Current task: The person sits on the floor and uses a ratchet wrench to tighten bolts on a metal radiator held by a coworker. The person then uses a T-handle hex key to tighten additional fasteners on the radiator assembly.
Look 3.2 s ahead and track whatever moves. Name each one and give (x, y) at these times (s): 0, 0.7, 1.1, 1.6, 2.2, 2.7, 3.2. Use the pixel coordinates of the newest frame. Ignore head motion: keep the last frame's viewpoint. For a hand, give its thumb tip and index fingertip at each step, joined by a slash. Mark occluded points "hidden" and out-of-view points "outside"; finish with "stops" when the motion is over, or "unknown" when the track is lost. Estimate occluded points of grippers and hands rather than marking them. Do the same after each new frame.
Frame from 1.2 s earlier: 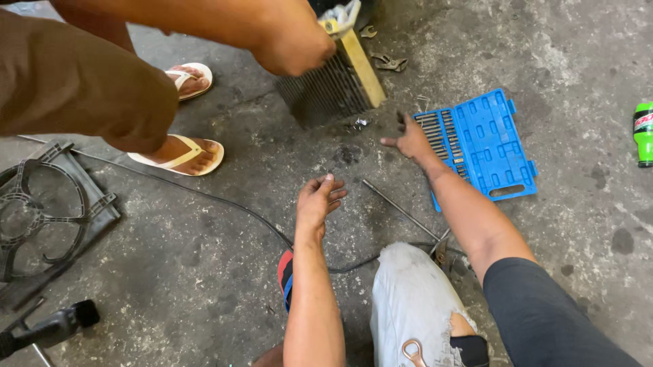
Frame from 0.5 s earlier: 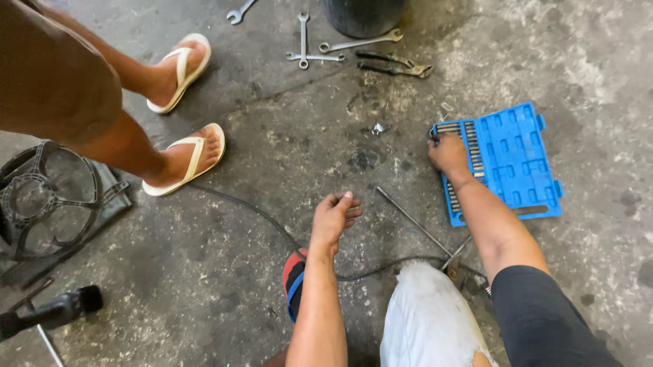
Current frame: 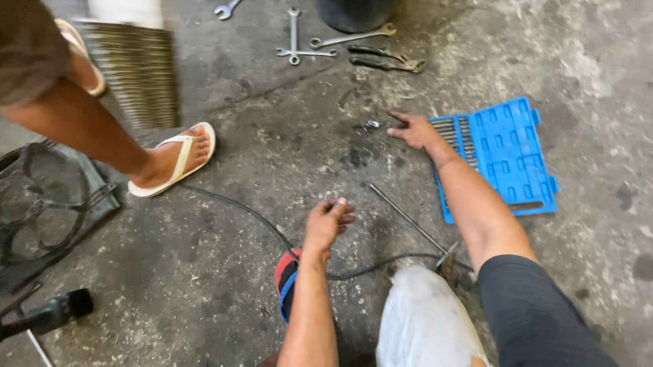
blue plastic bit set case: (492, 160) (492, 160) (492, 160) (479, 187) (464, 181) (454, 178) (453, 177)
folding hex key set: hidden (488, 286) (477, 265) (420, 242) stops
left hand: (342, 199)/(345, 201) (338, 179)/(326, 161) (334, 348)/(300, 293) (306, 349)/(273, 292) (327, 345)/(294, 285) (324, 336)/(296, 285) (339, 321)/(312, 270)
right hand: (391, 131)/(395, 114) (507, 260)/(534, 263) (468, 268)/(480, 270) (503, 212)/(535, 203) (517, 201)/(516, 208) (430, 214)/(480, 196) (429, 215)/(476, 192)

